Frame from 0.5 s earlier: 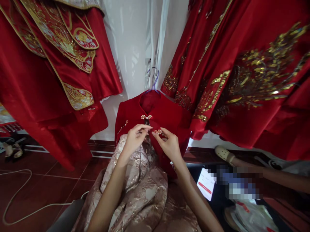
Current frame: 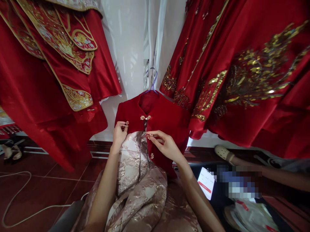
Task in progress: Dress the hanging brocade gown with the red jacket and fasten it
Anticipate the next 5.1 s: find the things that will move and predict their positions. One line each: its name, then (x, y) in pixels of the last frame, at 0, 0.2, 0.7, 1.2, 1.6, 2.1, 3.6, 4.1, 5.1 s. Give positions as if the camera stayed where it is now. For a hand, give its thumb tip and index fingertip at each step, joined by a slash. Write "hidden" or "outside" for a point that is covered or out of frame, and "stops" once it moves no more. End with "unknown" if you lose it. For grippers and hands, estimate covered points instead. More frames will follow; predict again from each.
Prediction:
red velvet jacket: (155, 120) (154, 120) (155, 122) (154, 123) (154, 122) (154, 124) (152, 126) stops
left hand: (127, 126)/(126, 124) (127, 125)/(125, 123) (124, 121)/(126, 122) (129, 126)/(129, 123) (128, 134)/(125, 127) (115, 130)/(115, 128) (138, 160)/(143, 154) (129, 147)/(132, 143) (128, 147)/(129, 145)
right hand: (151, 139)/(147, 134) (151, 138)/(147, 133) (130, 123)/(128, 120) (132, 124)/(129, 123) (134, 132)/(133, 130) (136, 146)/(138, 142) (143, 142)/(139, 136) (142, 147)/(137, 137) (132, 144)/(131, 144)

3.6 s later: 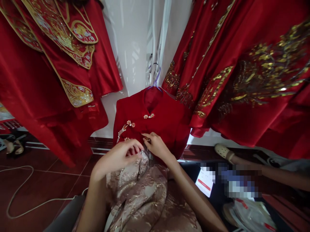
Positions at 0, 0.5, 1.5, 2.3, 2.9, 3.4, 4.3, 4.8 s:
left hand: (139, 158)/(144, 152) (130, 144)/(133, 140) (128, 144)/(130, 142) (124, 144)/(127, 140) (128, 143)/(127, 142) (130, 143)/(129, 144) (133, 123)/(134, 125) (130, 123)/(127, 125)
right hand: (144, 139)/(140, 134) (143, 145)/(139, 135) (133, 142)/(132, 141) (136, 147)/(135, 142) (137, 146)/(134, 140) (135, 149)/(133, 141) (143, 147)/(143, 142) (140, 148)/(145, 147)

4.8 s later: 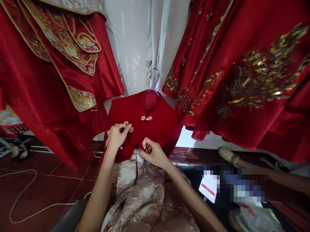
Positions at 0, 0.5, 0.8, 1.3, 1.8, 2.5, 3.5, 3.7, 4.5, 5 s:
red velvet jacket: (150, 126) (150, 127) (149, 128) (152, 128) (159, 127) (159, 126) (155, 125) (168, 123) (155, 107) (155, 107)
left hand: (131, 126)/(129, 129) (132, 127)/(130, 131) (133, 129)/(131, 133) (138, 127)/(137, 128) (149, 122)/(149, 122) (150, 122)/(150, 123) (147, 119)/(151, 121) (143, 112)/(145, 108) (123, 104)/(125, 98) (127, 102)/(123, 100)
right hand: (141, 152)/(146, 150) (145, 155)/(146, 152) (145, 155)/(147, 152) (147, 159)/(147, 157) (157, 158)/(159, 155) (161, 157)/(166, 152) (154, 143)/(153, 139) (151, 114)/(149, 110) (176, 121)/(185, 112) (176, 114)/(186, 109)

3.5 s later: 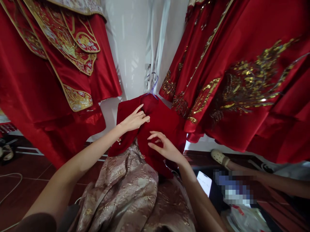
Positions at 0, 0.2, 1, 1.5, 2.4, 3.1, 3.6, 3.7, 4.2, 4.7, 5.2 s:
red velvet jacket: (153, 127) (166, 125) (153, 109) (152, 109) hidden (112, 145) stops
pink brocade gown: (133, 189) (133, 189) (133, 189) (133, 189) (141, 174) (141, 174) (138, 181) (139, 181) (139, 180) (140, 181) (142, 177)
left hand: (145, 121)/(148, 123) (141, 114)/(142, 110) (120, 105)/(123, 99) (125, 104)/(121, 101) unknown
right hand: (151, 145)/(151, 140) (149, 115)/(147, 112) (172, 123)/(181, 115) (173, 116)/(182, 112) (183, 109)/(184, 116) (188, 116)/(184, 116) (177, 137)/(173, 137) (175, 137)/(172, 137) (189, 122)/(187, 123) (175, 109)/(174, 108) (177, 107)/(177, 107)

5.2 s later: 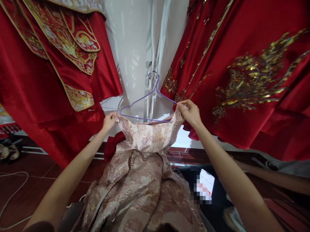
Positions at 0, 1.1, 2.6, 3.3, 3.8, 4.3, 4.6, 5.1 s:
red velvet jacket: (113, 146) (113, 146) (122, 122) (136, 119) (132, 120) (141, 114) (148, 111) (156, 114)
pink brocade gown: (144, 175) (145, 177) (149, 175) (148, 177) (140, 193) stops
left hand: (115, 114)/(118, 115) (119, 109)/(122, 110) (128, 97)/(125, 100) (145, 100)/(140, 103) (141, 106)/(136, 108) (140, 105)/(136, 107) (140, 105)/(137, 106) (143, 107)/(141, 108)
right hand: (179, 105)/(179, 105) (178, 106)/(178, 106) (179, 106)/(179, 107) (169, 105)/(171, 111) unknown

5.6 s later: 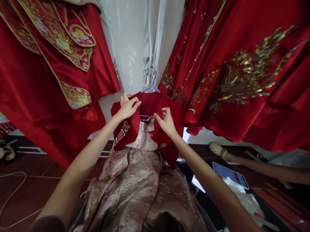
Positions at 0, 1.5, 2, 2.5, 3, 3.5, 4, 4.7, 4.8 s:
red velvet jacket: (152, 108) (152, 130) (151, 130) (151, 130) (154, 116) (153, 114) (153, 115) (150, 122) (150, 120)
left hand: (139, 102)/(137, 104) (147, 119)/(147, 118) (147, 120)/(148, 118) (147, 119)/(149, 116) (136, 139)/(134, 131) (135, 136)/(139, 129) (133, 136)/(134, 131) (130, 128)/(127, 123) (130, 128)/(127, 123)
right hand: (155, 114)/(160, 113) (150, 117)/(151, 115) (151, 117)/(151, 112) (150, 121)/(153, 110) (156, 134)/(159, 126) (168, 128)/(168, 122) (168, 125)/(164, 115) (149, 131)/(147, 127) (143, 130)/(141, 125)

